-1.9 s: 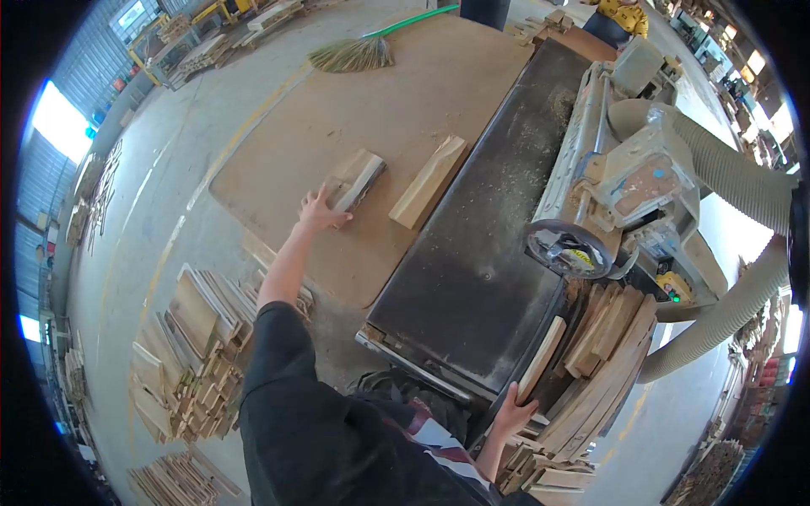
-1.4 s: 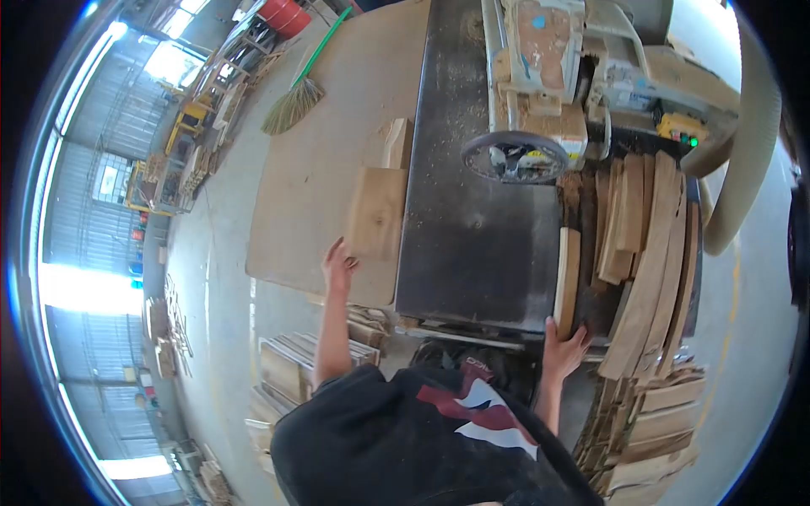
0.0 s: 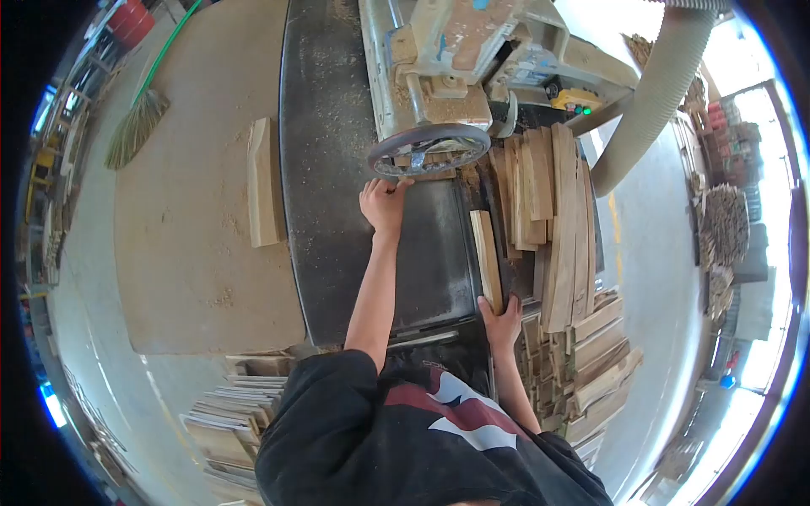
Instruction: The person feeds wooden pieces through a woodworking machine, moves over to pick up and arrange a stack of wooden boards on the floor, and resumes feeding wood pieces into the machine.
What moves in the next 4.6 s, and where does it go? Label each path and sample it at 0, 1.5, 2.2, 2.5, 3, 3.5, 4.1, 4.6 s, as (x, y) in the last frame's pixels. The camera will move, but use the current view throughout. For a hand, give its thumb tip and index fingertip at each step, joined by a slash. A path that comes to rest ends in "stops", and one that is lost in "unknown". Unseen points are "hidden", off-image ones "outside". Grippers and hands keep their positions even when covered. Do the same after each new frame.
long narrow wooden piece: (265, 182) (430, 259) (443, 229) (445, 229) (442, 226) (437, 223) (411, 222) (407, 217)
left hand: (406, 181)/(395, 188) (424, 336)/(427, 297) (456, 296)/(450, 247) (461, 288)/(447, 241) (462, 257)/(452, 231) (441, 253)/(431, 229) (441, 264)/(419, 234) (442, 255)/(416, 226)
right hand: (482, 300)/(511, 294) (484, 300)/(514, 296) (489, 302)/(513, 297) (497, 304)/(521, 292) (496, 302)/(515, 291) (433, 292)/(461, 268) (433, 283)/(460, 257) (441, 300)/(463, 278)

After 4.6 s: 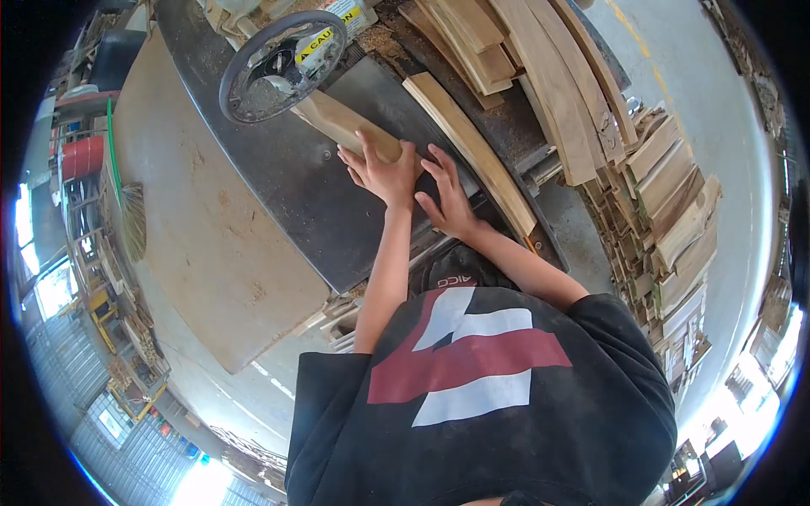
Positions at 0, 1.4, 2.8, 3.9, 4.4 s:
long narrow wooden piece: (352, 129) (385, 129) (362, 77) hidden hidden
left hand: (402, 147)/(354, 134) (417, 169)/(399, 152) (345, 162)/(334, 147) (347, 294)/(342, 292) (415, 398)/(419, 391)
right hand: (416, 198)/(426, 162) (431, 206)/(444, 227) (377, 87)/(373, 116) (330, 93)/(332, 80) (288, 348)/(290, 338)

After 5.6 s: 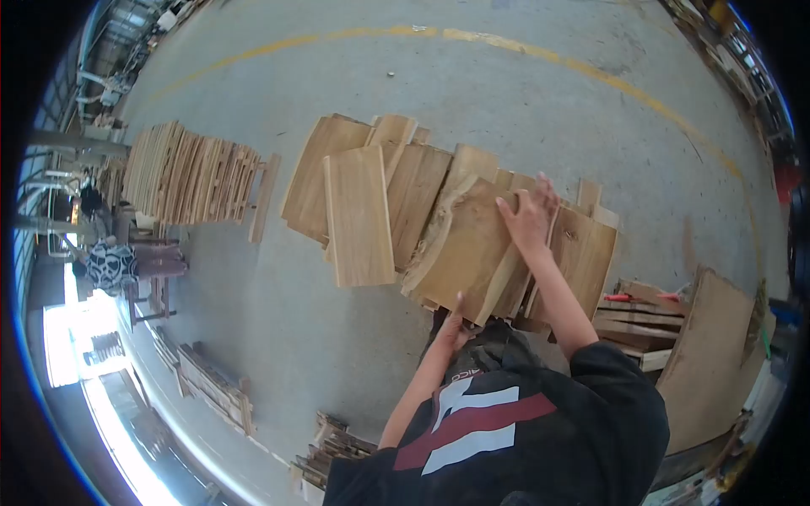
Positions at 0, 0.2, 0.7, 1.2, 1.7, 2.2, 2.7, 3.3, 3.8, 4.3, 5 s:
stack of wooden boards: (472, 253) (482, 244) (489, 244) (489, 263) (488, 260) (492, 279) (494, 279) (497, 286) (502, 284) (506, 284) (504, 293)
wide board with rough bark edge: (464, 249) (472, 239) (479, 240) (480, 259) (482, 257) (494, 281) (495, 283) (499, 290) (506, 288) (508, 288) (509, 297)
left hand: (457, 295)/(472, 295) (476, 297)/(478, 279) (465, 295)/(453, 290) (456, 306)/(446, 294) (455, 309)/(446, 296) (464, 326)/(470, 314) (462, 332)/(460, 317) (459, 336)/(466, 321) (470, 335)/(475, 325) (401, 310)/(427, 294) (442, 321)/(456, 304)
right hand: (501, 203)/(522, 191) (503, 177)/(522, 150) (495, 166)/(505, 168) (505, 187)/(509, 191) (511, 185)/(507, 187) (519, 216)/(525, 231) (521, 222)/(526, 222) (523, 228)/(525, 238) (562, 230)/(578, 207) (560, 314)/(529, 317) (546, 329)/(535, 319)

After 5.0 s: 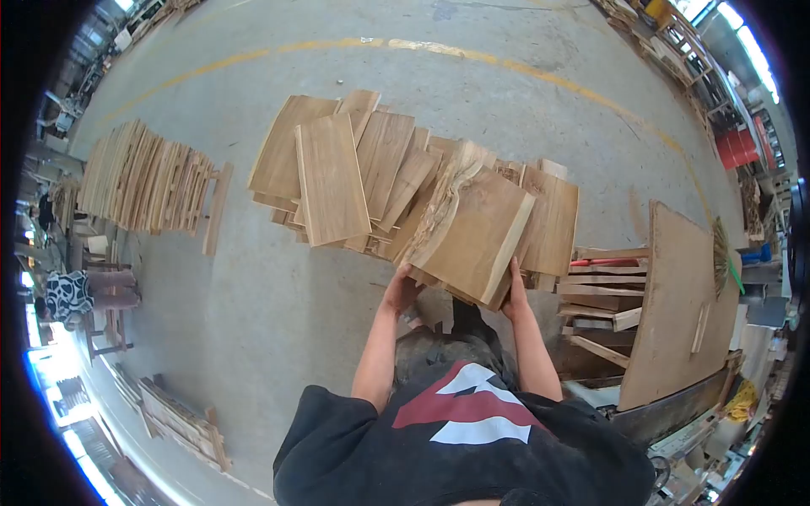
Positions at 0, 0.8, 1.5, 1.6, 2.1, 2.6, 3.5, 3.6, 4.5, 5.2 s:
stack of wooden boards: (466, 230) (466, 241) (462, 259) (456, 267) (447, 276) (440, 278) (439, 272) (437, 275) (482, 291) (594, 325)
wide board with rough bark edge: (471, 231) (468, 242) (464, 262) (457, 268) (447, 275) (440, 276) (442, 270) (439, 272) (480, 288) (595, 322)
left hand: (408, 265)/(419, 253) (408, 233)/(421, 248) (408, 245)/(432, 253) (412, 238)/(436, 249) (401, 253)/(418, 263) (405, 256)/(420, 263) (440, 232)/(445, 241) (422, 230)/(427, 239) (492, 259)/(502, 263) (649, 264)/(636, 273)
right hand: (515, 258)/(501, 261) (527, 270)/(492, 267) (533, 275)/(504, 278) (533, 270)/(508, 276) (528, 261)/(502, 268) (522, 280)/(492, 281) (513, 268)/(488, 270) (511, 262)/(485, 266) (576, 325)/(548, 308) (680, 382)/(656, 369)

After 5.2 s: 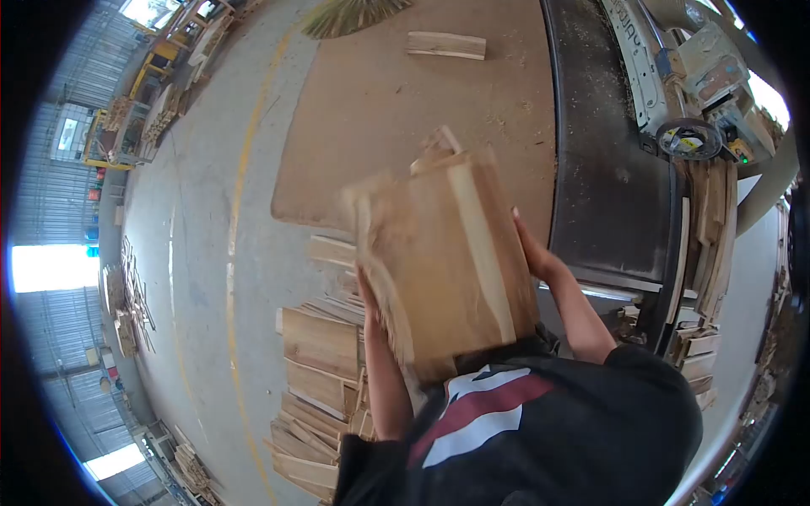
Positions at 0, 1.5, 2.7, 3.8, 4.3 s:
stack of wooden boards: (443, 259) (503, 214) stops
wide board with rough bark edge: (437, 266) (534, 179) stops
wide brown wooden board: (320, 344) (300, 367) (671, 300) (674, 212) (672, 182)
left hand: (354, 265)/(375, 249) (320, 353)/(324, 361) (617, 301)/(605, 275) (627, 250)/(625, 196) (634, 217)/(625, 176)
right hand: (512, 210)/(496, 219) (516, 287)/(534, 265) (639, 321)/(632, 318) (659, 243)/(646, 255) (660, 210)/(650, 221)

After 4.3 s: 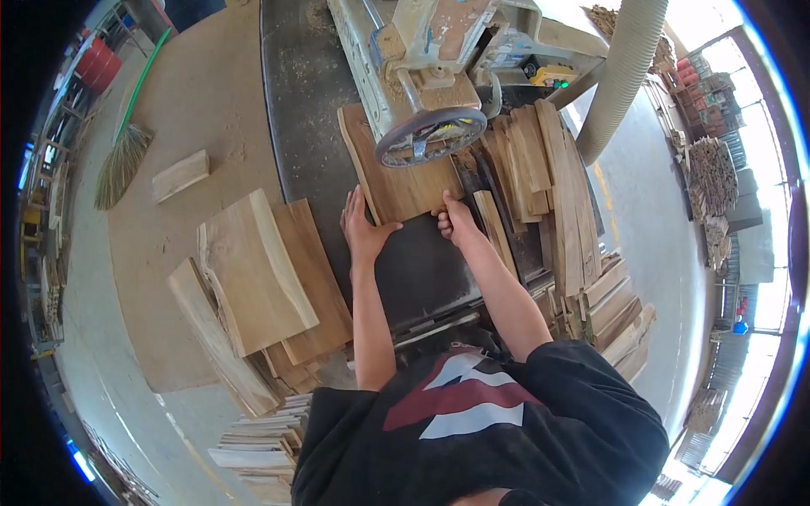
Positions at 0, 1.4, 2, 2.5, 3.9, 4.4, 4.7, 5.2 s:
wide board with rough bark edge: (257, 272) (257, 272) (234, 289) (192, 244) (412, 285) (436, 270) (442, 251) (430, 202)
wide brown wooden board: (400, 168) (346, 107) (240, 173) (240, 173) hidden hidden hidden hidden
left hand: (400, 228)/(360, 190) (367, 175)/(354, 159) (286, 376)/(263, 385) (204, 312)/(183, 310) (403, 341)/(379, 326) (419, 342)/(397, 308) (424, 325)/(401, 293) (408, 262)/(383, 231)
right hand: (446, 189)/(437, 212) (408, 196)/(404, 195) (294, 327)/(303, 284) (288, 284)/(289, 254) (429, 300)/(430, 280) (453, 301)/(453, 289) (466, 279)/(467, 270) (452, 266)/(446, 274)

